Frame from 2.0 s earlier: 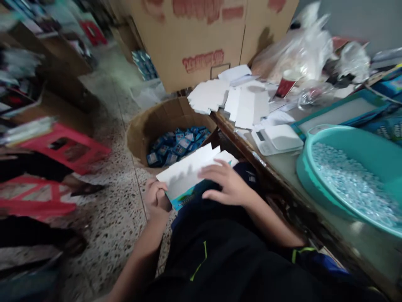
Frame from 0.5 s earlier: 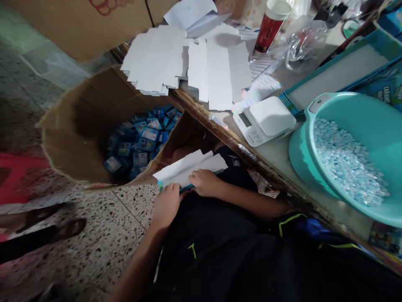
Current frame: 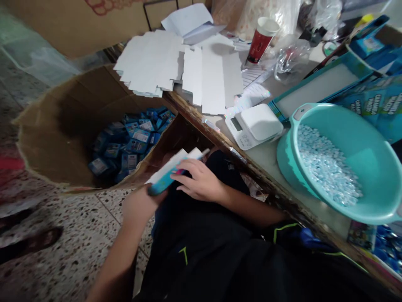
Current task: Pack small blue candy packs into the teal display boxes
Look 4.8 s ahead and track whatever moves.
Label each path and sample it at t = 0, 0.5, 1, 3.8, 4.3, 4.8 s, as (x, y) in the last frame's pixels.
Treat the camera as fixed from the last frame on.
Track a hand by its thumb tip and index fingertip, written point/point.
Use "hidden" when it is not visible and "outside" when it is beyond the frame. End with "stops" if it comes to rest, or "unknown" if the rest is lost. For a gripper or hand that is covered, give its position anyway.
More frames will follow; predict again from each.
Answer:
teal display box with white inside: (171, 172) (165, 143) (177, 192) (165, 187) (174, 180) (169, 181)
left hand: (164, 189)/(154, 194) (173, 171)/(172, 161) (175, 201)/(175, 183) unknown
right hand: (178, 187)/(172, 179) (182, 185)/(192, 165) (186, 203)/(182, 184) (176, 195)/(180, 183) (188, 176)/(191, 154) (175, 167)/(173, 164)

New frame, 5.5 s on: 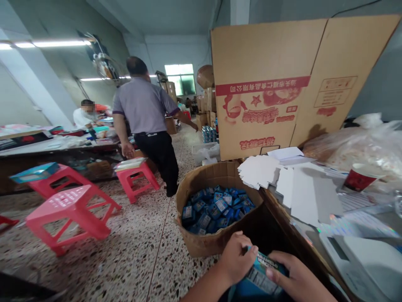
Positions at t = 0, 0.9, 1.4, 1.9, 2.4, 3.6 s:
teal display box with white inside: (259, 273) (253, 232) (299, 236) hidden outside outside
right hand: (263, 264)/(264, 272) (248, 288)/(234, 281) (282, 272)/(278, 277) unknown

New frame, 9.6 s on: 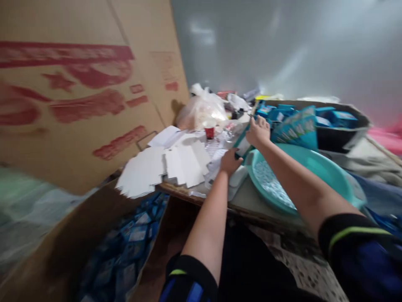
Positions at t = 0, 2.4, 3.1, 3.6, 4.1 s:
stack of nested teal display boxes: (246, 137) (211, 204) (216, 208) (212, 196) (213, 197)
left hand: (243, 159)/(242, 152) (169, 263)/(162, 247) (215, 220)/(205, 195) (241, 223)/(228, 189) (245, 222)/(232, 190)

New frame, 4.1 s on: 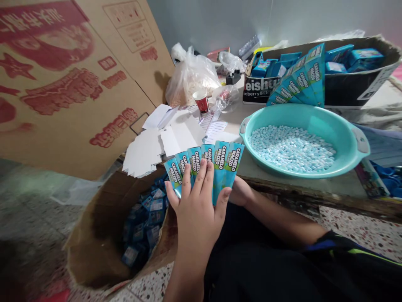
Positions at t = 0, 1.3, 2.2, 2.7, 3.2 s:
stack of nested teal display boxes: (206, 170) (229, 92) (248, 109) stops
bunch of flat white box blanks: (182, 135) (182, 135) (181, 142) (185, 145) (167, 143)
left hand: (229, 188)/(216, 162) (232, 85)/(228, 88) (177, 153)/(166, 155) (169, 156)/(164, 153) (140, 156)/(138, 155)
right hand: (218, 171)/(206, 172) (244, 203)/(243, 183) (237, 201)/(233, 206) unknown

